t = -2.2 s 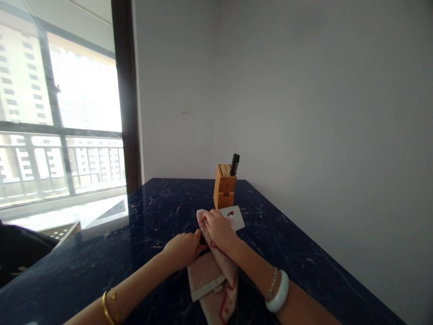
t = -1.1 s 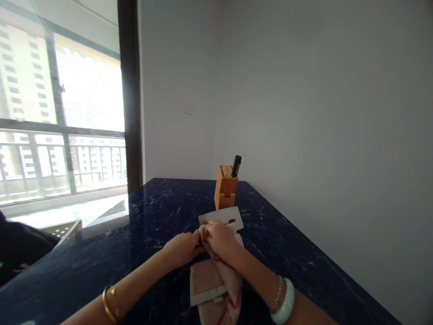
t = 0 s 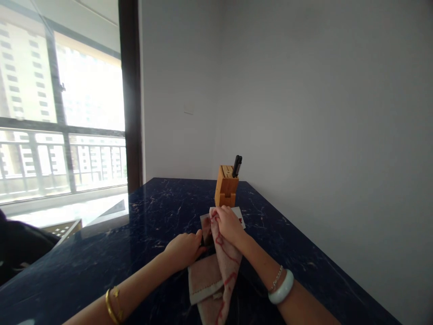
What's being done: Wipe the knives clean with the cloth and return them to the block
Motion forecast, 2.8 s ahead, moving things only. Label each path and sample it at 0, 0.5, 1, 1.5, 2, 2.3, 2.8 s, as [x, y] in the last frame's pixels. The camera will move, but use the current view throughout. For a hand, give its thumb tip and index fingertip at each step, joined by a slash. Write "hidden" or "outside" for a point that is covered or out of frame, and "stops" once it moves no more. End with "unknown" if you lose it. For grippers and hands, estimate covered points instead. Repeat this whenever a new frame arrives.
steel cleaver with black handle: [208, 224] [219, 218] [208, 223] [193, 179] [171, 202] [175, 213] [176, 212]
pink patterned cloth: [216, 273] [218, 280] [232, 261] stops
left hand: [207, 247]/[200, 240] [206, 246]/[200, 239] [194, 242]/[192, 237] [183, 203]/[180, 214] [200, 216]/[208, 216] [194, 213]/[198, 233] [198, 214]/[195, 232]
right hand: [217, 217]/[214, 218] [211, 239]/[210, 237] [240, 225]/[236, 222] [219, 219]/[222, 220] [206, 235]/[205, 227] [219, 228]/[215, 223] [236, 221]/[241, 218]

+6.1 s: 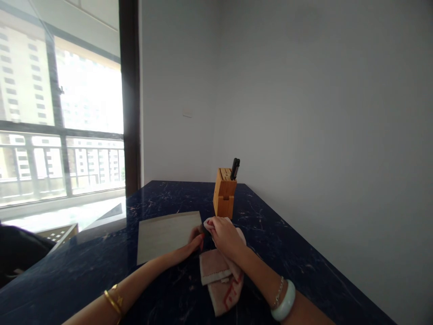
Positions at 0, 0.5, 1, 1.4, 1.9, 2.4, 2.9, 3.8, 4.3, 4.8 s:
steel cleaver with black handle: [176, 233] [176, 233] [176, 234] [177, 234] [177, 233] [177, 233] [176, 233] [177, 233] [173, 228] [170, 222]
left hand: [206, 232]/[206, 234] [208, 233]/[206, 235] [206, 233]/[206, 237] [207, 235]/[200, 246] [207, 235]/[201, 252] stops
right hand: [214, 228]/[210, 227] [214, 228]/[210, 227] [213, 227]/[210, 226] [211, 233]/[208, 234] [209, 234]/[211, 234] [227, 231]/[225, 229] [222, 228]/[219, 227] [224, 234]/[222, 233] [222, 232]/[219, 229] [215, 226]/[219, 221]

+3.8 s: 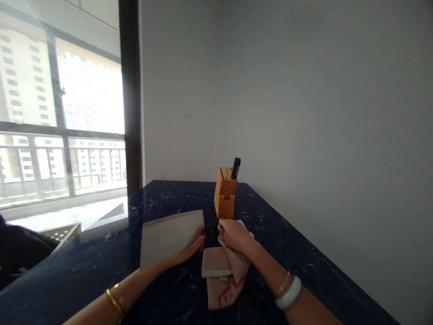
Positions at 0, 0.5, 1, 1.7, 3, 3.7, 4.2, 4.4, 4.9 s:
steel cleaver with black handle: [179, 233] [175, 227] [171, 222] [175, 218] [186, 204] stops
pink patterned cloth: [226, 270] [225, 279] [229, 281] [229, 281] [229, 281] [229, 280] [230, 280] [230, 280] hidden
right hand: [225, 233]/[223, 233] [223, 231]/[220, 228] [216, 225]/[220, 220] [210, 223]/[212, 217] [227, 206]/[227, 210] [216, 236]/[220, 235] [224, 221]/[225, 220] [222, 222]/[224, 219] unknown

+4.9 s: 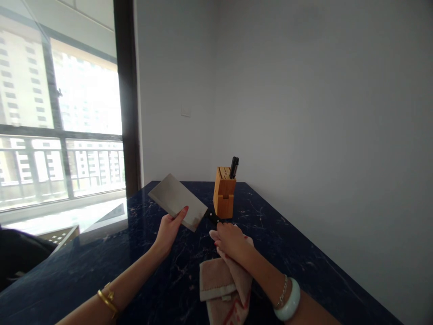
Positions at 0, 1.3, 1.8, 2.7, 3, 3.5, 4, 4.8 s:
steel cleaver with black handle: [182, 204] [187, 211] [188, 211] [189, 210] [188, 211] [188, 212] [188, 212] [187, 208]
left hand: [186, 210]/[189, 209] [193, 216]/[197, 216] [195, 217]/[199, 217] [197, 219]/[200, 217] [197, 219]/[200, 218] [196, 219]/[200, 218] [195, 218]/[198, 218] [194, 214]/[196, 213]

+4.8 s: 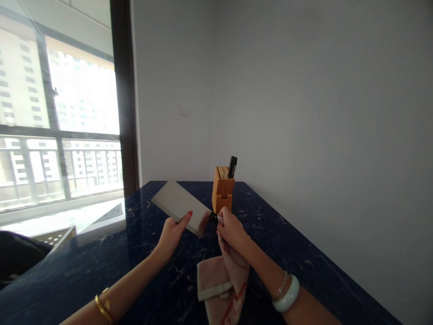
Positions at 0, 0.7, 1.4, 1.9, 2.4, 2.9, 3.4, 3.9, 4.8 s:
steel cleaver with black handle: [185, 209] [182, 207] [181, 207] [182, 207] [187, 210] [188, 211] [182, 211] [174, 207] [187, 197]
pink patterned cloth: [225, 278] [229, 274] [228, 274] [229, 272] [224, 275] [224, 275] [226, 275] [226, 275] [227, 263]
left hand: [192, 215]/[194, 213] [188, 213]/[190, 211] [187, 213]/[188, 211] [189, 213]/[190, 211] [195, 217]/[198, 216] [195, 218]/[198, 215] [187, 214]/[189, 214] [177, 210]/[176, 208] [181, 204]/[189, 206]
right hand: [222, 224]/[219, 220] [228, 230]/[224, 224] [227, 227]/[224, 222] [230, 228]/[226, 222] [217, 220]/[216, 218] [218, 221]/[216, 218] [222, 226]/[219, 222] [223, 233]/[219, 227] [223, 180]/[218, 179]

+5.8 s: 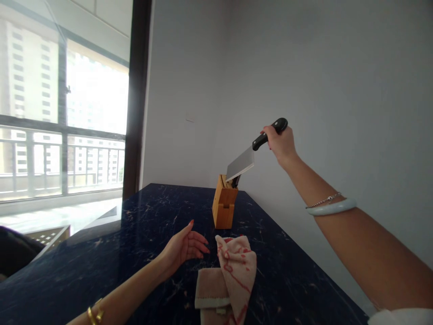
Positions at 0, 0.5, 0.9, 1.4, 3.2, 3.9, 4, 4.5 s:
steel cleaver with black handle: [244, 161] [239, 159] [235, 163] [225, 163] [223, 170] stops
small pointed knife with black handle: [235, 182] [235, 182] [235, 182] [235, 182] [237, 170] [189, 215] [184, 224] [191, 213]
left hand: [194, 223]/[206, 243] [193, 223]/[205, 244] [194, 223]/[206, 246] [195, 226]/[212, 242] [197, 234]/[209, 244] [203, 230]/[213, 228] [201, 228]/[212, 231] [199, 227]/[203, 228]
right hand: [267, 128]/[263, 134] [259, 126]/[256, 132] [247, 131]/[246, 135] [225, 145]/[227, 148] [238, 155]/[241, 158] [212, 217]/[208, 222] [208, 225]/[207, 226] [210, 231]/[210, 241]

